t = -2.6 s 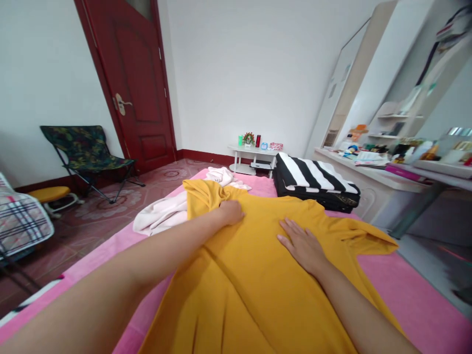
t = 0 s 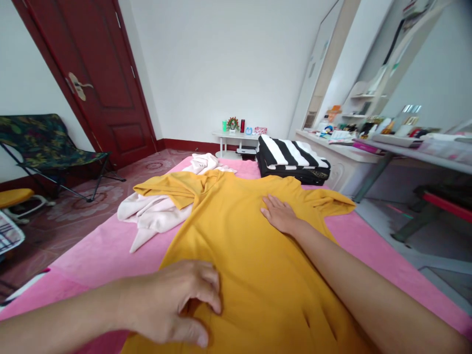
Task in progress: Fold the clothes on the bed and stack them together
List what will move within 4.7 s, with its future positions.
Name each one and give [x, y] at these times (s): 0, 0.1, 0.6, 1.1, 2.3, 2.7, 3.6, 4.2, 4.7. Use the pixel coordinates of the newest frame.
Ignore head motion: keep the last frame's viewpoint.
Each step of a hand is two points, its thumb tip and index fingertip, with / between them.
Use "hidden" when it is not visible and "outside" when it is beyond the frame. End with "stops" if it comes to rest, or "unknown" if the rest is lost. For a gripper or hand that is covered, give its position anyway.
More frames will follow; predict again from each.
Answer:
mustard yellow long-sleeved dress: [254, 258] [248, 255] [244, 255] [243, 257] [240, 262] [247, 264] [265, 241] [268, 230] [270, 229]
left hand: [208, 352]/[225, 324] outside/[209, 353] [164, 187]/[155, 171] [218, 142]/[223, 137] [168, 292]/[173, 288] [201, 277]/[192, 273] [240, 213]/[235, 218] [221, 184]/[218, 182] unknown
right hand: [263, 208]/[264, 198] [262, 207]/[264, 200] [243, 210]/[243, 201] [243, 204]/[238, 203] [253, 200]/[256, 180] [261, 186]/[255, 183] [272, 201]/[266, 198] [271, 187]/[274, 185] [291, 184]/[289, 183]

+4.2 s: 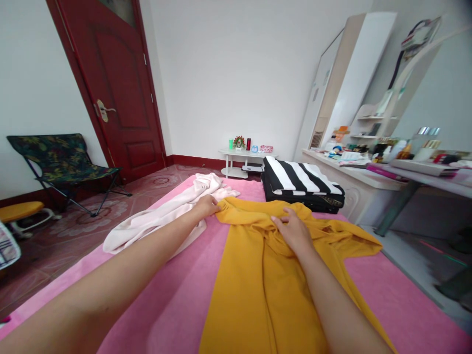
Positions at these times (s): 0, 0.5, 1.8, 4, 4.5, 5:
mustard yellow long-sleeved dress: [273, 277] [275, 278] outside [284, 330] [284, 314] [284, 325]
right hand: [276, 217]/[280, 215] [299, 216]/[298, 214] [280, 353]/[241, 329] [305, 173]/[296, 185] [316, 230]/[318, 227] unknown

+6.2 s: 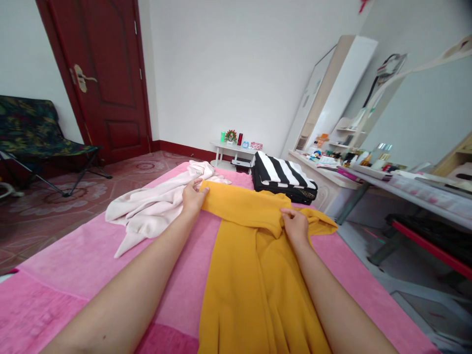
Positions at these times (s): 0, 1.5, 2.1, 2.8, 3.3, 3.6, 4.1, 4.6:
mustard yellow long-sleeved dress: [262, 270] [259, 271] [257, 268] [254, 246] [253, 250] [253, 253] [261, 265] [261, 265]
left hand: [208, 189]/[202, 181] [248, 222]/[248, 222] [255, 235]/[250, 215] [248, 200]/[246, 197] [248, 201]/[244, 195] [248, 205]/[243, 197] [255, 218]/[251, 206] [254, 220]/[251, 208]
right hand: [283, 214]/[280, 210] [267, 212]/[263, 209] [258, 213]/[253, 214] [255, 194]/[256, 201] [260, 201]/[258, 199] [257, 201]/[256, 200] [324, 222]/[337, 219] [356, 209]/[356, 209]

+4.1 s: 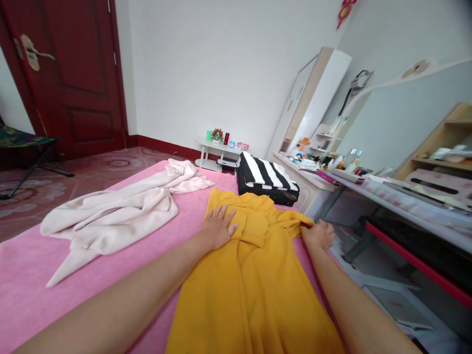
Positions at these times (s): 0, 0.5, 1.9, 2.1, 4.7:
mustard yellow long-sleeved dress: [243, 270] [243, 271] [242, 281] [242, 284] [234, 258]
left hand: [238, 222]/[235, 209] [236, 224]/[235, 211] [243, 217]/[240, 211] [234, 194]/[234, 197] [235, 201]/[232, 195]
right hand: [306, 224]/[318, 221] [335, 211]/[335, 211] [302, 320]/[291, 287] [302, 310]/[293, 279] [264, 203]/[265, 198]

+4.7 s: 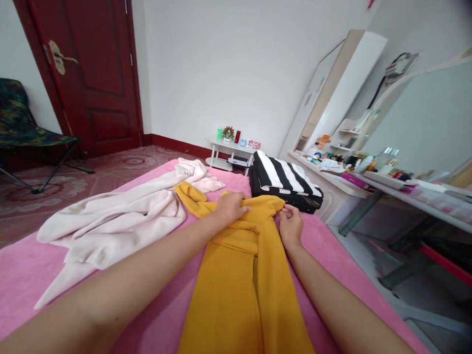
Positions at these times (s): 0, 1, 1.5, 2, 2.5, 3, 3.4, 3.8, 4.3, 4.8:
mustard yellow long-sleeved dress: [247, 275] [242, 282] [245, 312] [233, 303] [236, 312] [237, 332] outside [244, 349] [243, 315] [234, 299]
left hand: [249, 208]/[245, 200] [230, 218]/[229, 214] [236, 222]/[243, 217] [216, 252]/[210, 253] [207, 242]/[206, 246] [229, 253]/[236, 236] [254, 248]/[265, 227] [249, 225]/[261, 225] [228, 243]/[236, 249] [183, 191]/[189, 177]
right hand: [282, 211]/[284, 205] [253, 209]/[253, 203] [260, 240]/[254, 225] outside/[232, 345] outside outside outside outside [273, 277]/[262, 255] [240, 236]/[244, 219]

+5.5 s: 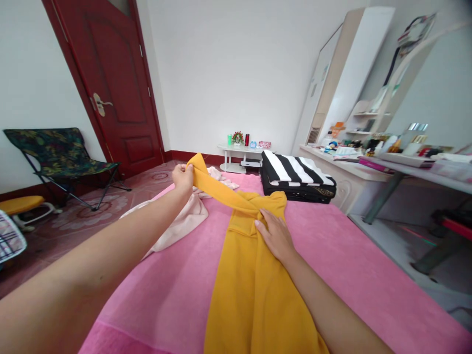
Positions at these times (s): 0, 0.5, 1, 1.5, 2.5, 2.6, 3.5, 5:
left hand: [190, 165]/[189, 168] [270, 184]/[273, 173] [241, 201]/[242, 191] [253, 211]/[256, 202] [248, 207]/[246, 203] [248, 205]/[245, 205] [263, 220]/[263, 224] [261, 218]/[254, 226]
right hand: [257, 221]/[259, 209] [290, 206]/[284, 199] [304, 202]/[307, 200] [360, 203]/[367, 198] [366, 200]/[372, 195] [366, 200]/[372, 195] unknown

